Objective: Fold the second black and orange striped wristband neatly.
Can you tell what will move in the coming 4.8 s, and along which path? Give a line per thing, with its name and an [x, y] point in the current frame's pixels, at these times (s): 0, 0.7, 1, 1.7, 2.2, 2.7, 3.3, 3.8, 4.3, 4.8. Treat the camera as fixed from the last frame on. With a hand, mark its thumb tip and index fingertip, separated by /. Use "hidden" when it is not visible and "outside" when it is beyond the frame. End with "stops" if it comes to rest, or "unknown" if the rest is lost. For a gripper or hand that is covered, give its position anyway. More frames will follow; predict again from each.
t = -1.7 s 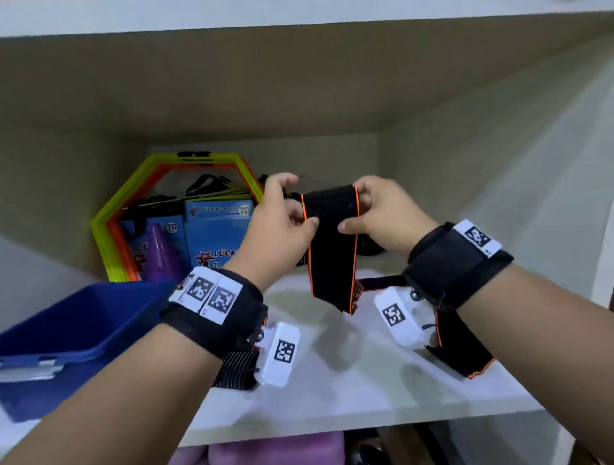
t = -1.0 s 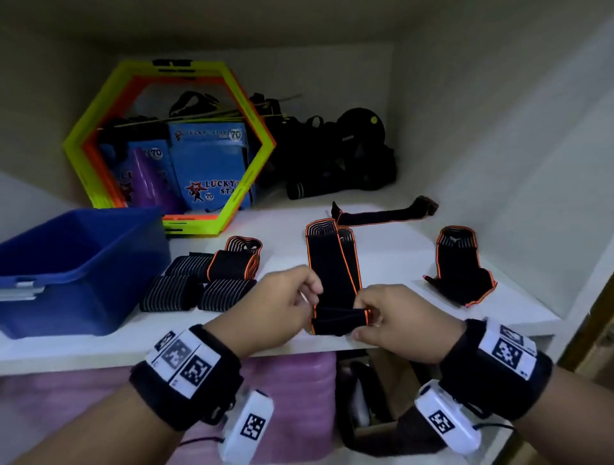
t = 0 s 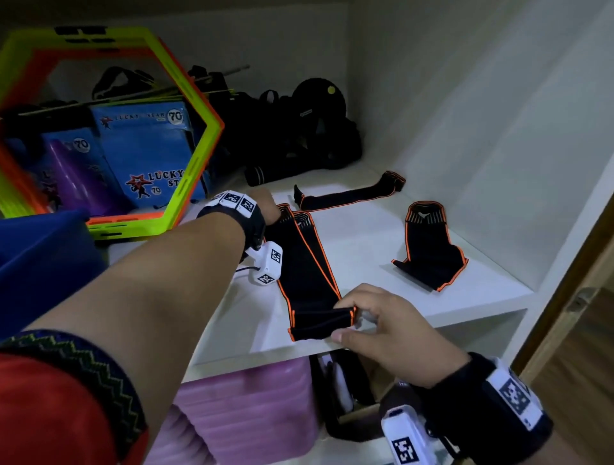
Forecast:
left hand: [279, 216]/[272, 219] [285, 196]/[295, 193] [282, 202]/[293, 203] [300, 269]/[289, 291] [261, 333]/[298, 316] [298, 321]/[289, 355] [295, 314]/[277, 338] [309, 353]/[298, 317] [292, 312]/[283, 332] [293, 309]/[291, 306]
right hand: [333, 337]/[333, 321] [337, 342]/[340, 323] [339, 342]/[340, 324] [364, 320]/[347, 303] [369, 332]/[344, 309] [338, 325]/[370, 341] [323, 303]/[357, 327] [318, 334]/[319, 314] [328, 303]/[349, 319] [329, 302]/[328, 294]

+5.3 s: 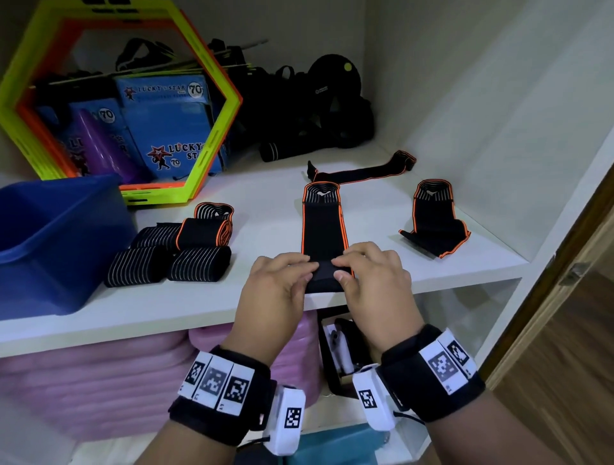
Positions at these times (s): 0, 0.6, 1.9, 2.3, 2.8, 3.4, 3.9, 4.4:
black wristband with orange edges: [324, 238] [319, 233] [318, 242] [316, 240] [318, 241] [317, 243] [313, 247] [314, 249]
left hand: [303, 276]/[317, 264] [309, 269]/[306, 257] [296, 265]/[297, 264] [296, 286]/[309, 253] [295, 257]/[285, 251] [295, 252]/[293, 255] [294, 255]/[289, 242] [308, 264]/[300, 240]
right hand: [337, 272]/[332, 263] [340, 264]/[344, 254] [345, 258]/[345, 258] [326, 272]/[331, 256] [338, 255]/[360, 271] [335, 255]/[338, 246] [341, 252]/[337, 226] [329, 265]/[325, 244]

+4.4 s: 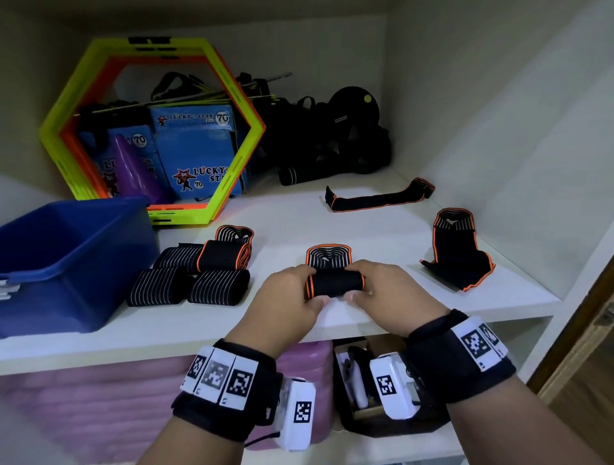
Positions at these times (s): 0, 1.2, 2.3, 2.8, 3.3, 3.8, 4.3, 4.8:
black wristband with orange edges: [333, 276] [334, 292] [331, 278] [328, 236] [334, 282] [325, 252] [270, 224] [213, 226]
left hand: [327, 292]/[319, 266] [316, 279]/[312, 269] [293, 264]/[287, 255] [315, 238]/[311, 220] [331, 309]/[327, 282] [236, 271]/[233, 265] [206, 280]/[204, 273] [185, 284]/[186, 278]
right hand: [348, 293]/[344, 272] [348, 279]/[362, 266] [338, 277]/[350, 267] [334, 234]/[328, 214] [335, 314]/[337, 288] [333, 272]/[329, 248] [274, 220]/[270, 214] [230, 223]/[218, 221]

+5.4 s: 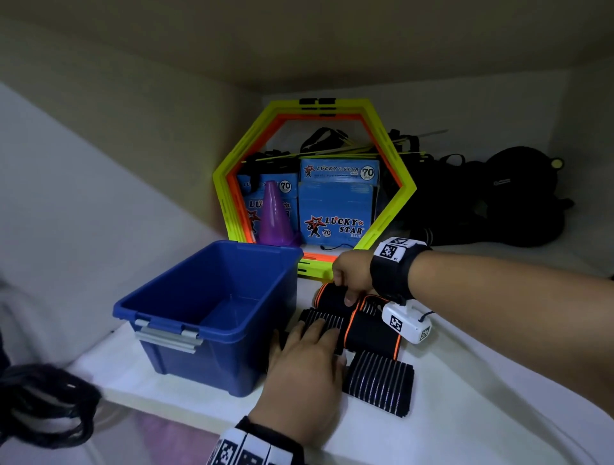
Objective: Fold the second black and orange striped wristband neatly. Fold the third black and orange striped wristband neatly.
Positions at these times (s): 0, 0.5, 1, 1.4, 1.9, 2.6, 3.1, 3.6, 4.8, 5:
black wristband with orange edges: outside outside outside [604, 299] [601, 298] [595, 301] outside outside outside outside
left hand: [338, 352]/[339, 327] [350, 345]/[348, 329] [515, 288]/[499, 291] [526, 286]/[510, 282] [518, 298]/[509, 294] [498, 248]/[511, 236] [606, 282]/[596, 278] outside/[599, 328] [600, 309]/outside outside
right hand: [348, 305]/[342, 284] [358, 279]/[364, 278] outside outside outside outside outside outside outside outside

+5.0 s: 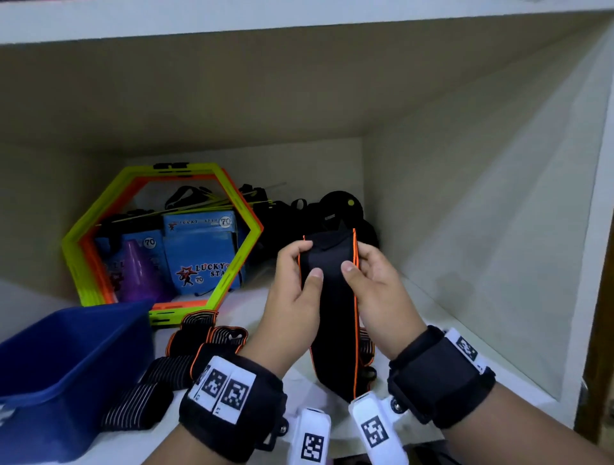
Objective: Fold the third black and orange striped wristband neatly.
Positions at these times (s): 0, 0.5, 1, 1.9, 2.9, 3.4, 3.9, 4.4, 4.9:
black wristband with orange edges: [335, 312] [340, 307] [324, 305] [331, 348] [324, 355] [320, 354] [325, 354] [330, 349] [338, 358]
black wristband with orange edges: [337, 312] [342, 307] [325, 305] [331, 349] [323, 355] [317, 354] [325, 354] [330, 349] [339, 359]
left hand: [316, 271]/[313, 245] [304, 250]/[313, 205] [313, 223]/[301, 196] [322, 411]/[321, 400] [326, 390]/[320, 391] [325, 390]/[315, 377] [334, 399]/[330, 387] [320, 406]/[327, 383] [323, 393]/[316, 384]
right hand: [345, 265]/[336, 245] [340, 233]/[314, 216] [337, 230]/[330, 219] [362, 406]/[353, 397] [357, 387]/[378, 402] [353, 386]/[356, 370] [351, 394]/[349, 384] [358, 384]/[351, 375] [357, 373]/[382, 403]

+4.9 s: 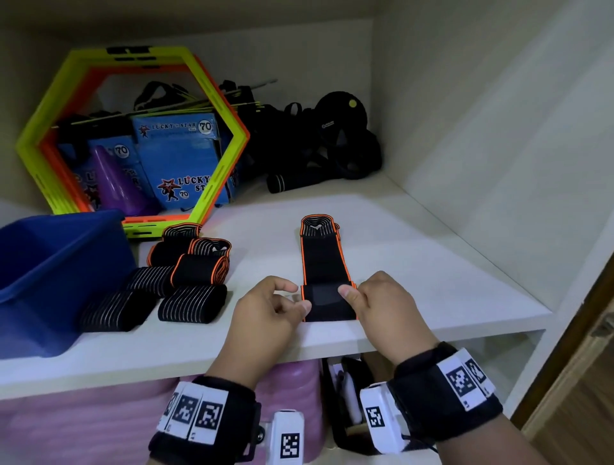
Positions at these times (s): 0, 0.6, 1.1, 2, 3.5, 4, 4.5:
black wristband with orange edges: [324, 269] [328, 270] [328, 269] [321, 267] [321, 288] [321, 298] [314, 296]
black wristband with orange edges: [324, 269] [328, 270] [328, 269] [321, 267] [321, 288] [321, 298] [314, 296]
left hand: [307, 302]/[299, 293] [306, 306]/[312, 284] [317, 318]/[311, 285] [308, 304]/[308, 311] [299, 331]/[291, 268] [298, 301]/[299, 294] [292, 294]/[289, 306]
right hand: [344, 284]/[367, 312] [343, 299]/[344, 288] [336, 314]/[342, 289] [345, 297]/[356, 312] [349, 324]/[339, 286] [344, 297]/[352, 295] [336, 288]/[346, 296]

